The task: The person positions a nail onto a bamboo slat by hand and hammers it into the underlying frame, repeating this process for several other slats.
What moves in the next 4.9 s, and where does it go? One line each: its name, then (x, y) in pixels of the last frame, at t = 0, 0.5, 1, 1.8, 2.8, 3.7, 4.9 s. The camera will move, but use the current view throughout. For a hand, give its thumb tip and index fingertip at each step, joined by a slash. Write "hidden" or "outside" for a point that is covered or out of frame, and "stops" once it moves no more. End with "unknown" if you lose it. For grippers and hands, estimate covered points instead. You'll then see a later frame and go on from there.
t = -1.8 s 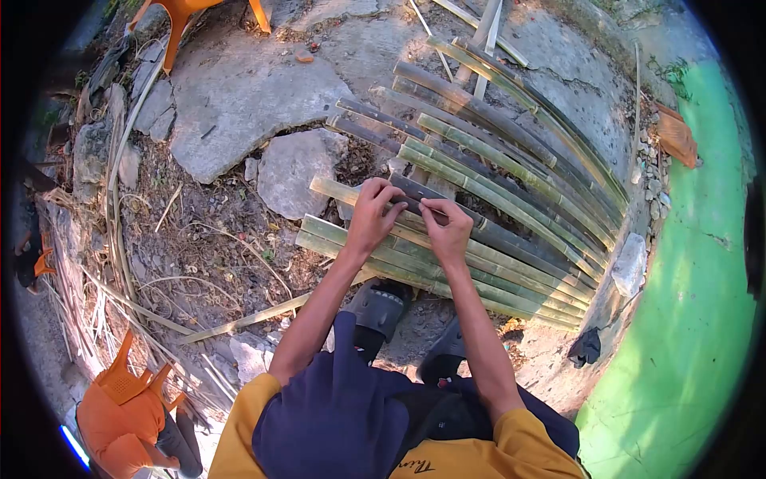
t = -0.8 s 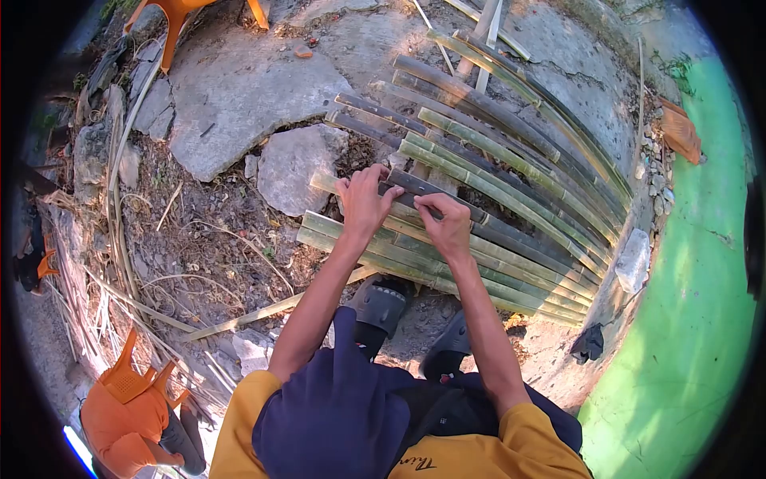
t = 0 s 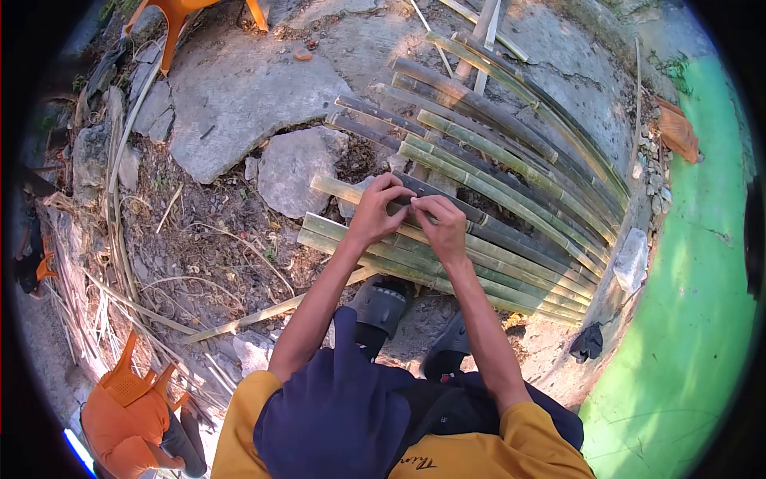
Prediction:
hammer with teal-trimmed wooden handle: (482, 287) hidden hidden hidden (435, 233) stops
left hand: (405, 199)/(411, 191) (410, 203)/(412, 194) (411, 203)/(411, 197) (420, 203)/(414, 200) (408, 202)/(408, 199) stops
right hand: (417, 204)/(417, 197) (418, 206)/(418, 200) (421, 208)/(425, 195) (498, 353)/(507, 354) (433, 245)/(432, 238) (432, 252)/(433, 243) (429, 249)/(431, 242)

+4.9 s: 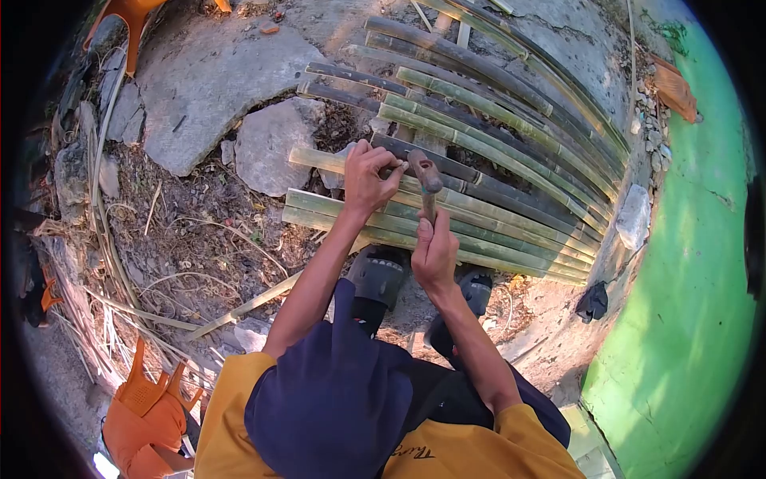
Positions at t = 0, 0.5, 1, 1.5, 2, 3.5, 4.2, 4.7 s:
hammer with teal-trimmed wooden handle: (429, 202) (428, 198) (421, 197) (425, 192) (465, 192) (435, 150) (436, 183) (427, 199)
small metal nail: (403, 165) (405, 164) (401, 167) (404, 166) (393, 150) (405, 165) stops
left hand: (398, 166)/(392, 166) (401, 162)/(394, 162) (400, 166)/(392, 166) (404, 164)/(396, 161) (397, 154)/(394, 144) (398, 171)/(401, 152) (403, 166)/(399, 160) (398, 168)/(395, 161)
right hand: (420, 215)/(422, 207) (421, 210)/(424, 206) (421, 210)/(425, 211) (421, 204)/(425, 206) (458, 196)/(452, 200) (409, 165)/(426, 159) (432, 192)/(427, 189) (425, 210)/(420, 205)

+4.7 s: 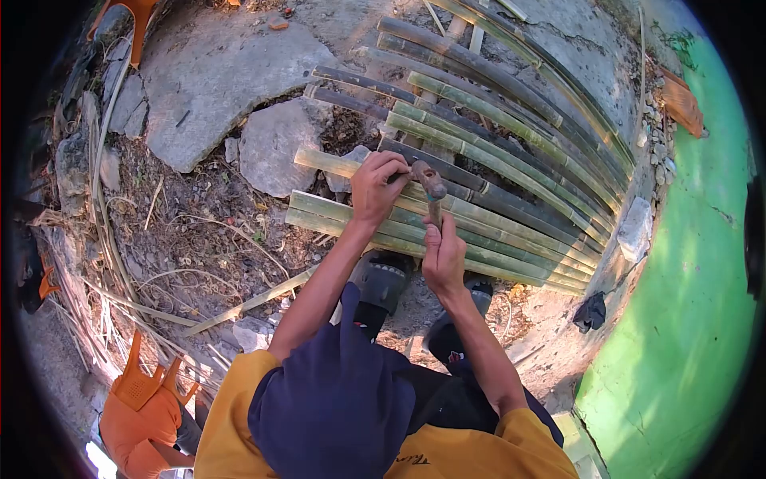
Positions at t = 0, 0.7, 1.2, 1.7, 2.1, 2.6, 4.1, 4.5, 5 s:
hammer with teal-trimmed wooden handle: (434, 208) (430, 208) (437, 209) (439, 214) (425, 205) (456, 217) (452, 217) (436, 213) (429, 204)
right hand: (432, 220)/(427, 214) (425, 218)/(427, 214) (430, 223)/(431, 219) (431, 224)/(432, 218) (421, 217)/(425, 215) (439, 225)/(441, 219) (440, 225)/(439, 219) (431, 224)/(430, 218) (425, 213)/(424, 213)

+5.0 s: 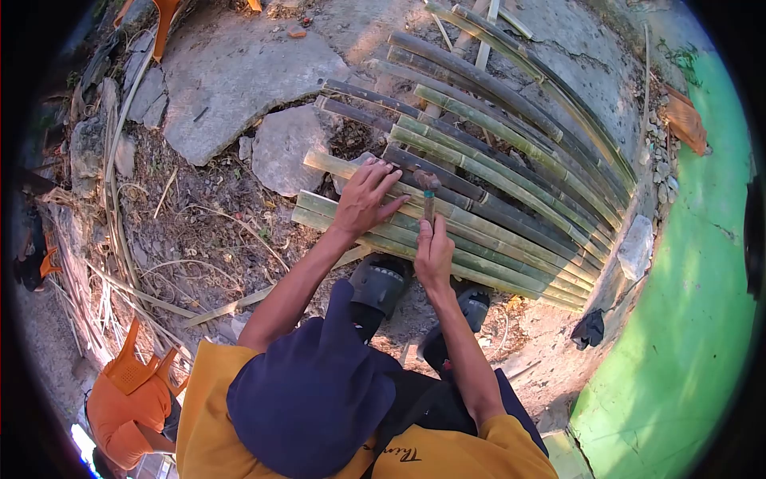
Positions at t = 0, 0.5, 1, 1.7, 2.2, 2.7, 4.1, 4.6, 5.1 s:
hammer with teal-trimmed wooden handle: (429, 210) (454, 225) (434, 206) (432, 205) (443, 210) (448, 196) (473, 189) (446, 212) (463, 228)
left hand: (405, 194)/(398, 168) (409, 203)/(395, 169) (407, 205)/(396, 169) (406, 203)/(395, 169) (403, 200)/(396, 171) (400, 198)/(396, 172) (396, 200)/(395, 171) (393, 191)/(389, 173) (399, 160)/(377, 159)
right hand: (425, 218)/(424, 218) (444, 222)/(441, 223) (427, 217)/(427, 218) (427, 216)/(424, 218) (433, 219)/(426, 223) (442, 203)/(436, 209) (458, 195)/(447, 205) (441, 214)/(433, 222) (455, 230)/(447, 239)

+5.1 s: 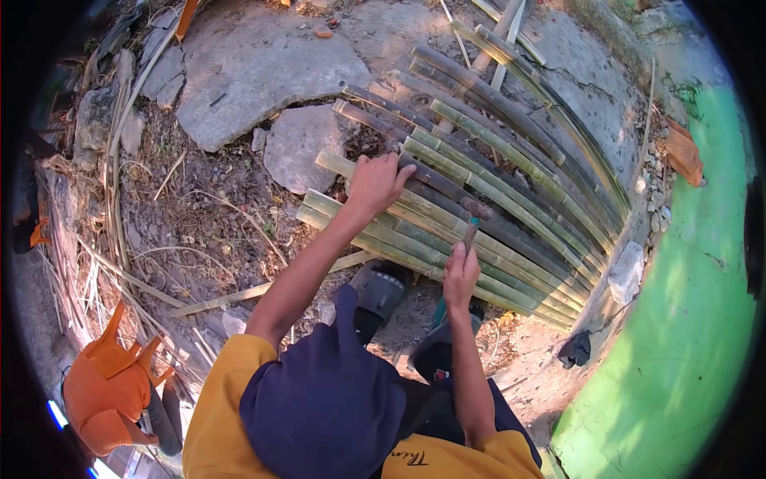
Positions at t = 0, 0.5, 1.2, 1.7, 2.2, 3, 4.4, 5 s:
hammer with teal-trimmed wooden handle: (468, 239) (473, 203) (471, 205) (437, 225) (434, 228) (484, 246) (455, 199) (432, 218)
right hand: (460, 241)/(451, 249) (467, 208)/(456, 209) (460, 211)/(451, 216) (431, 228)/(430, 236) (429, 233)/(428, 236) (476, 245)/(466, 252) (443, 209)/(443, 201) (429, 223)/(436, 229)

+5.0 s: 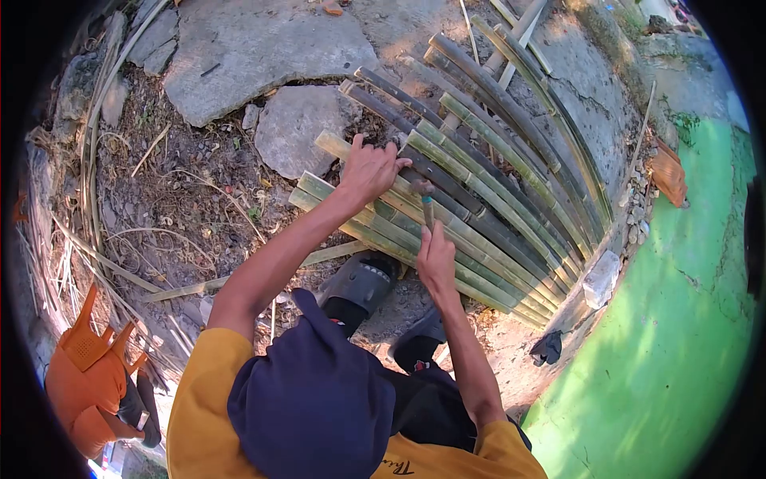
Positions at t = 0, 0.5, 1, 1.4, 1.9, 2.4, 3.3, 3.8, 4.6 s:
hammer with teal-trimmed wooden handle: (429, 216) (443, 217) (462, 215) (467, 231) (466, 225) (482, 213) (493, 209) (444, 199) (498, 225)
left hand: (409, 158)/(386, 158) (408, 157)/(385, 154) (411, 156)/(388, 155) (408, 157)/(386, 155) (407, 160)/(386, 158) (412, 157)/(388, 155) (430, 142)/(409, 134) (428, 144)/(407, 134) (432, 124)/(416, 130)
right hand: (426, 220)/(432, 227) (438, 222)/(437, 228) (450, 224)/(452, 223) (452, 227)/(450, 227) (444, 231)/(445, 231) (470, 218)/(466, 224) (486, 219)/(484, 219) (445, 208)/(451, 211) (493, 224)/(484, 229)

